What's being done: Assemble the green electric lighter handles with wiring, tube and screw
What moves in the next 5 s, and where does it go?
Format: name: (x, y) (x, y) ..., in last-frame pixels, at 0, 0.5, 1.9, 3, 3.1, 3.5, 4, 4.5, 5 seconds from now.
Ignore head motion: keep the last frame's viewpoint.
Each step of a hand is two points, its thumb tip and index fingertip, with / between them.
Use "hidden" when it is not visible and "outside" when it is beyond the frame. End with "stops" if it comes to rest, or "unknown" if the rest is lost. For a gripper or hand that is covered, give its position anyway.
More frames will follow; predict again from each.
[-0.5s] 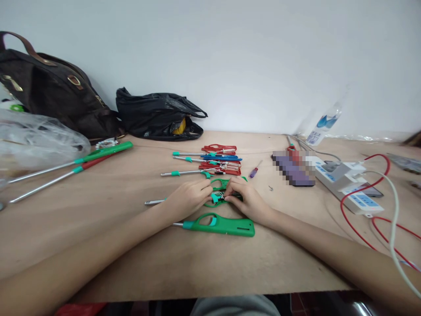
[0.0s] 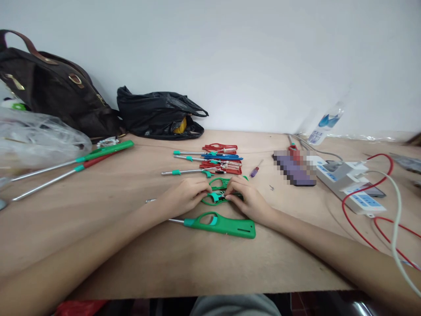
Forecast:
left hand: (206, 192)/(209, 197) (204, 191)/(207, 200) (209, 193)/(211, 200) (209, 200)/(216, 203) (208, 202)/(215, 203) (208, 206)/(217, 208) (206, 204)/(217, 206) (215, 197)/(213, 199) (214, 198)/(212, 200)

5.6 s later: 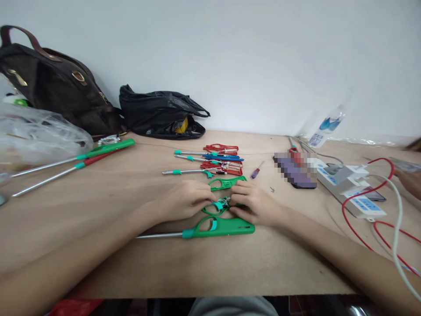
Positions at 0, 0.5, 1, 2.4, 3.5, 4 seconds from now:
left hand: (213, 201)/(214, 206) (210, 203)/(210, 205) (209, 200)/(210, 204) (209, 198)/(206, 210) (205, 200)/(215, 208) (204, 202)/(210, 210)
right hand: (230, 208)/(233, 211) (226, 208)/(227, 208) (225, 208)/(219, 202) (225, 208)/(223, 210) (226, 205)/(222, 209) (236, 185)/(229, 179)

